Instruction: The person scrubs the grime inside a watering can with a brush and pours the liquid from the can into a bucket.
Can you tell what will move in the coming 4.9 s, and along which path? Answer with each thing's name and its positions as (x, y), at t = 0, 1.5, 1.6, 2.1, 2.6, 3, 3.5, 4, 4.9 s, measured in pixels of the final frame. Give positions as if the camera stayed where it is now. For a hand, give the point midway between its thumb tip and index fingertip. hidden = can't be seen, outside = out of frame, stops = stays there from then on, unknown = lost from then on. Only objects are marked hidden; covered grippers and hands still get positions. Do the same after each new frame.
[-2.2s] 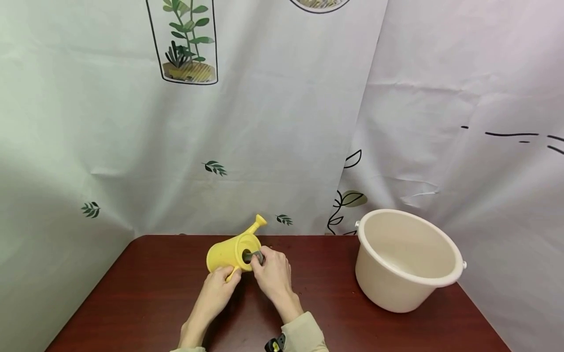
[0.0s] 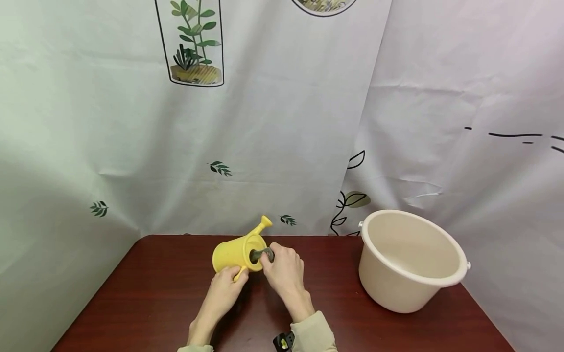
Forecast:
right hand: (264, 262) (262, 264) (262, 264) (262, 265) (262, 265) (262, 263) (258, 257) (253, 266) (262, 266)

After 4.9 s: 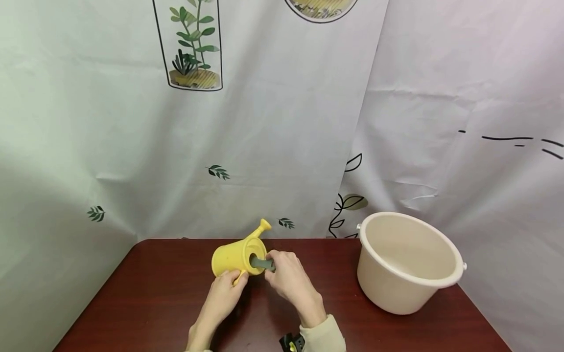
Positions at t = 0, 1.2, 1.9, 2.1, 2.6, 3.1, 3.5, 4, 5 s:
right hand: (261, 269) (254, 262) (256, 260) (256, 261) (254, 265) (252, 267) (255, 265) (256, 265) (250, 267)

